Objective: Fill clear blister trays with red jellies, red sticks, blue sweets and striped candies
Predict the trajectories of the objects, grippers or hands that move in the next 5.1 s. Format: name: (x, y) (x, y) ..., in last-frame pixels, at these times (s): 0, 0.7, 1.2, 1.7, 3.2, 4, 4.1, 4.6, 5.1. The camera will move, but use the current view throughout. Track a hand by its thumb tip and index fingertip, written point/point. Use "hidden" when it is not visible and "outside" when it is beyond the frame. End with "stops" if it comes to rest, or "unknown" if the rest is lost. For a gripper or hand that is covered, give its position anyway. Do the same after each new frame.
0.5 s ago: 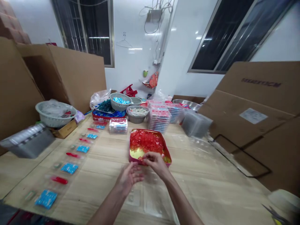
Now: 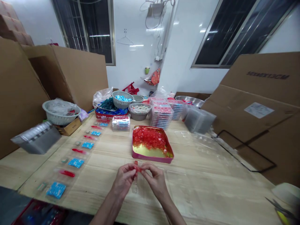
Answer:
handful of red jellies: (138, 169) (136, 174) (135, 179) (131, 177) (136, 180) (135, 179) (136, 179) (135, 182) (135, 187)
left hand: (137, 170)/(136, 167) (135, 175)/(133, 177) (131, 180)/(132, 182) (128, 160)/(134, 168) (137, 179)/(135, 179) (135, 178)/(133, 182) (134, 181)/(133, 182) (131, 183)/(132, 183) (128, 187)/(132, 191)
right hand: (141, 170)/(142, 171) (139, 176)/(139, 174) (138, 180)/(138, 180) (139, 178)/(134, 178) (136, 182)/(141, 182) (136, 180)/(140, 180) (138, 179)/(138, 177) (136, 181)/(139, 178) (140, 189)/(138, 186)

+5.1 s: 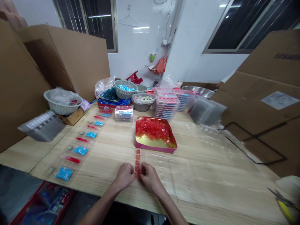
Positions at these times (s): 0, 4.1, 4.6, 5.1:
clear blister tray for red jellies: hidden hidden (167, 175) (158, 174)
blister tray with blue sweets and red stick: (97, 122) (125, 104) (124, 107) (124, 107)
left hand: (131, 173)/(134, 177) (118, 104)/(112, 101) (195, 214)/(199, 186) (166, 201)/(174, 181)
right hand: (143, 176)/(141, 173) (136, 106)/(138, 105) (200, 146)/(197, 144) (187, 183)/(186, 171)

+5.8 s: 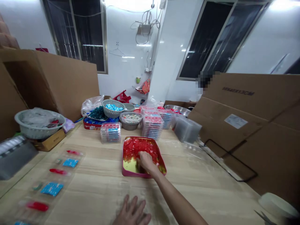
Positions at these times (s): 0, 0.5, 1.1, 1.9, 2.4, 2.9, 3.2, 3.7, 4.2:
small red jelly: (139, 160) (132, 177) (124, 184) (123, 183) hidden hidden hidden (121, 183) (121, 183)
small red jelly: hidden hidden hidden hidden (139, 164) (127, 181) (124, 189) (122, 190) (121, 189)
left hand: (141, 223)/(149, 216) (131, 175)/(133, 180) (125, 182)/(122, 182) (120, 184)/(123, 187) (122, 183)/(124, 186) (129, 182)/(127, 177) (125, 191)/(122, 187) (120, 190)/(121, 191) (121, 191)/(123, 192)
right hand: (140, 158)/(139, 158) (133, 177)/(135, 176) (125, 185)/(129, 180) (127, 185)/(122, 186) (146, 163)/(140, 162) (127, 184)/(128, 180) (124, 191)/(127, 187) (125, 189)/(124, 193) (129, 173)/(126, 176)

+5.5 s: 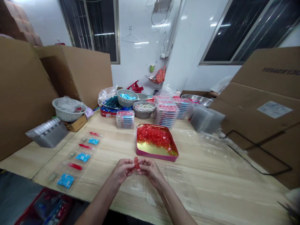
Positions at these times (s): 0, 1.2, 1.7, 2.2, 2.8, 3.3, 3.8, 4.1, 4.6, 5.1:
handful of red jellies: hidden (147, 139) (137, 165) (135, 176) (135, 175) (130, 171) (134, 176) (133, 176) (135, 176) (136, 176)
left hand: (136, 166)/(135, 166) (132, 163)/(134, 165) (137, 166)/(137, 164) (132, 173)/(133, 177) (132, 172)/(134, 174) (127, 155)/(135, 161) (134, 171)/(134, 173) (134, 169)/(133, 173) (135, 172)/(134, 176) (134, 173)/(133, 174)
right hand: (138, 166)/(139, 163) (150, 142)/(147, 143) (140, 163)/(141, 164) (139, 175)/(138, 174) (140, 174)/(136, 173) (135, 173)/(130, 171) (135, 174)/(137, 173) (135, 175)/(136, 176) (136, 179)/(139, 174) unknown

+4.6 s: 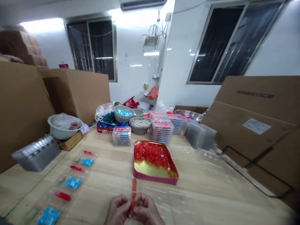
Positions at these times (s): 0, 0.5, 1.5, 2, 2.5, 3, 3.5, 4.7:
clear blister tray for red jellies: (133, 200) (133, 200) (132, 200) outside (88, 175) (89, 156) (105, 135) (122, 129)
clear blister tray for red jellies: (163, 215) (163, 215) (163, 215) hidden hidden hidden hidden (159, 209)
blister tray with blue sweets and red stick: (85, 160) (85, 160) (85, 160) (85, 160) (85, 160) (87, 160) (105, 137) (123, 131)
small red jelly: (135, 182) (135, 182) (135, 182) (125, 220) (103, 175) (97, 155) (114, 133) hidden
small red jelly: (134, 188) (134, 188) (134, 188) outside (98, 175) (95, 155) (112, 133) hidden
small red jelly: (134, 196) (134, 196) (134, 196) outside (93, 174) (92, 154) (109, 133) hidden
handful of red jellies: (132, 206) (133, 206) (132, 213) outside (82, 174) (86, 153) (104, 132) hidden
left hand: (131, 201)/(131, 206) (131, 203)/(129, 203) (129, 210)/(132, 212) outside (76, 173)/(77, 168) (82, 152)/(82, 151) unknown

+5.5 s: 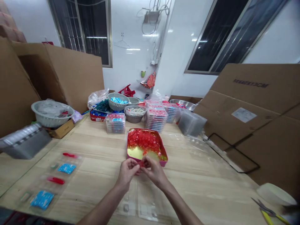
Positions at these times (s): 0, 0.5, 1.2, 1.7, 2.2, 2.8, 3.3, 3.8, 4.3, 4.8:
small red jelly: (141, 164) (158, 167) (158, 177) (158, 180) stops
handful of red jellies: hidden hidden (148, 157) (142, 150) (147, 148) (148, 177) (151, 190) (153, 189) (154, 189) (152, 188)
left hand: (141, 163)/(138, 164) (144, 158)/(146, 158) (149, 156)/(149, 157) (143, 150)/(145, 152) (147, 152)/(149, 151) (148, 173)/(146, 172) (149, 188)/(148, 185) (155, 189)/(152, 184) (154, 191)/(153, 185) (151, 192)/(151, 186)
right hand: (140, 167)/(142, 166) (155, 170)/(154, 168) (154, 173)/(150, 169) (156, 181)/(153, 184) unknown

